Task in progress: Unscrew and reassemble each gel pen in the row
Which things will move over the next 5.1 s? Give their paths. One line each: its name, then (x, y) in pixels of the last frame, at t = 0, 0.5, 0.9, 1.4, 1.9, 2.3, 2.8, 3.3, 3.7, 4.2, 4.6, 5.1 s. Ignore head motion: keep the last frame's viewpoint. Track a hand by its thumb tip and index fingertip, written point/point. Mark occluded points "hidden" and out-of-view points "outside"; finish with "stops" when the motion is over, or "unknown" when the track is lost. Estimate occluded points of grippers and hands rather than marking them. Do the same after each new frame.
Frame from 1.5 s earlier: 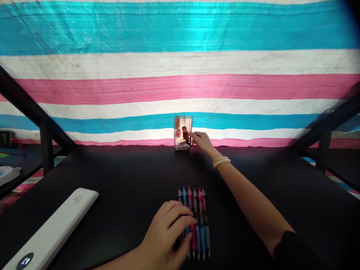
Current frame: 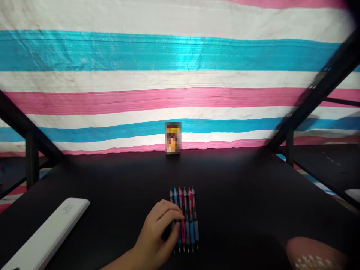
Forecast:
gel pen with gray grip: (172, 219) (172, 219) (174, 220) (166, 222) (175, 202) (177, 206) (177, 208) (180, 201) (181, 201) (178, 196) stops
left hand: (176, 222)/(186, 221) (171, 244)/(177, 227) (179, 239)/(177, 238) (161, 204)/(169, 206) (160, 199)/(169, 200) (171, 210)/(175, 205) (170, 210)/(176, 212) (165, 206)/(173, 198) (165, 201)/(171, 199) (164, 199)/(167, 197) stops

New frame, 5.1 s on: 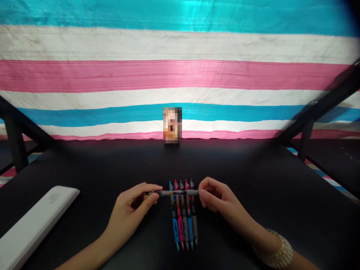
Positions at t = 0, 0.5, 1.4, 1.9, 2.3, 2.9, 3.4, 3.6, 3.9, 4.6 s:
gel pen with gray grip: (174, 193) (174, 192) (175, 185) (175, 184) (176, 188) (174, 197) (173, 195) (173, 194) (172, 193) (172, 199)
left hand: (157, 194)/(162, 190) (156, 194)/(160, 190) (150, 184)/(151, 185) (147, 183)/(149, 185) (150, 186)/(152, 187) (158, 197)/(158, 198) (155, 190)/(157, 193) (155, 190)/(157, 192) (156, 191)/(157, 192) (158, 193)/(159, 193)
right hand: (198, 188)/(203, 199) (198, 187)/(204, 203) (208, 183)/(212, 187) (215, 182)/(219, 186) (211, 185)/(217, 188) (203, 194)/(205, 209) (200, 199)/(196, 201) (200, 198)/(197, 197) (197, 199)/(196, 192) (197, 204)/(211, 220)

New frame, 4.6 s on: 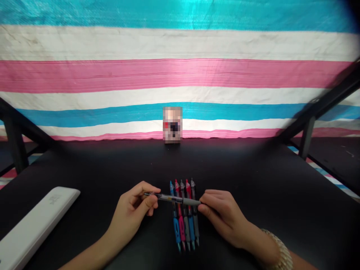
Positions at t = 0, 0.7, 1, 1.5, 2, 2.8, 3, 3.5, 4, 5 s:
gel pen with gray grip: (173, 199) (151, 202) (150, 210) (148, 210) (147, 208) (135, 203) (131, 205) stops
gel pen with light blue grip and clip: (175, 214) (175, 214) (175, 214) (175, 214) (175, 214) (175, 214) (175, 214) (175, 214) (168, 217) (170, 212)
left hand: (159, 193)/(160, 193) (148, 176)/(148, 168) (153, 180)/(151, 170) (152, 180)/(149, 172) (152, 181)/(149, 172) (145, 179)/(144, 173) (137, 182)/(138, 176) (150, 187)/(158, 176) (164, 208)/(175, 211) (167, 211)/(168, 218)
right hand: (198, 204)/(212, 220) (201, 229)/(187, 208) (200, 232)/(186, 208) (198, 231)/(186, 208) (198, 228)/(186, 210) (196, 223)/(185, 212) (196, 223)/(185, 213) (198, 219)/(187, 210) (201, 212)/(190, 205) (195, 211)/(190, 211)

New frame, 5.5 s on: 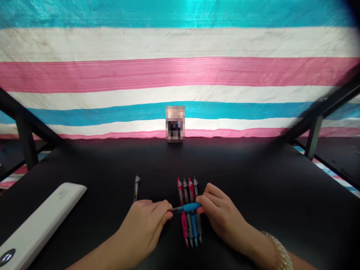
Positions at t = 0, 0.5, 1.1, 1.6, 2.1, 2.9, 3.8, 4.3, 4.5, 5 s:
gel pen with light blue grip and clip: (173, 210) (177, 194) (178, 193) (178, 194) (177, 192) (176, 191) (179, 187) (180, 186) (180, 186) (181, 191)
left hand: (170, 212)/(170, 221) (163, 199)/(166, 188) (160, 191)/(163, 190) (160, 192)/(164, 190) (158, 191)/(163, 189) (156, 190)/(161, 187) (154, 187)/(158, 185) (151, 185)/(155, 184) (150, 186)/(154, 184) (155, 189)/(159, 189)
right hand: (198, 202)/(199, 214) (201, 196)/(204, 209) (201, 198)/(203, 206) (201, 192)/(207, 205) (200, 195)/(204, 198) (202, 189)/(204, 203) (214, 186)/(218, 188) (223, 186)/(227, 187) (224, 186)/(227, 187) (218, 188)/(223, 190)

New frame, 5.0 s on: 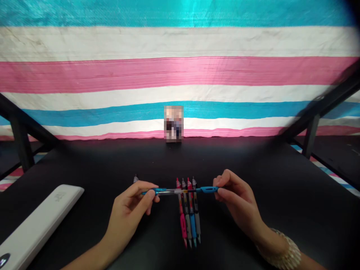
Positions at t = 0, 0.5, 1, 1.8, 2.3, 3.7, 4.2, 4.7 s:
gel pen with light blue grip and clip: (179, 191) (178, 198) (175, 194) (174, 195) (176, 196) (157, 215) (154, 211) (154, 208)
left hand: (154, 189)/(157, 190) (159, 198)/(162, 197) (158, 194)/(161, 194) (157, 192)/(161, 193) (158, 193)/(162, 191) (156, 186)/(154, 175) (154, 183)/(152, 173) (153, 182)/(151, 171)
right hand: (217, 188)/(221, 190) (208, 191)/(208, 203) (204, 196)/(202, 201) (205, 195)/(205, 203) (204, 192)/(214, 210) (195, 204)/(196, 219) stops

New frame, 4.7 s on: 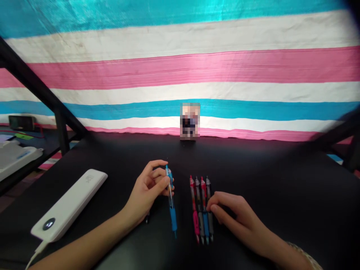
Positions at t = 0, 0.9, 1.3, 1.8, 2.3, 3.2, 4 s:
gel pen with light blue grip and clip: (171, 200) (154, 188) (152, 192) (154, 189) stops
gel pen with pink grip: (194, 208) (194, 208) (194, 208) (191, 207) (184, 205) (188, 203) (192, 194)
left hand: (171, 176)/(167, 165) (159, 170)/(161, 162) (157, 173)/(162, 164) (191, 210)/(198, 209) (189, 209)/(192, 211) (181, 205)/(187, 201) (175, 191)/(181, 188)
right hand: (210, 204)/(211, 217) (209, 208)/(212, 221) (211, 207)/(213, 220) (217, 200)/(215, 210) (214, 206)/(211, 210) (215, 202)/(211, 208) (218, 195)/(221, 211)

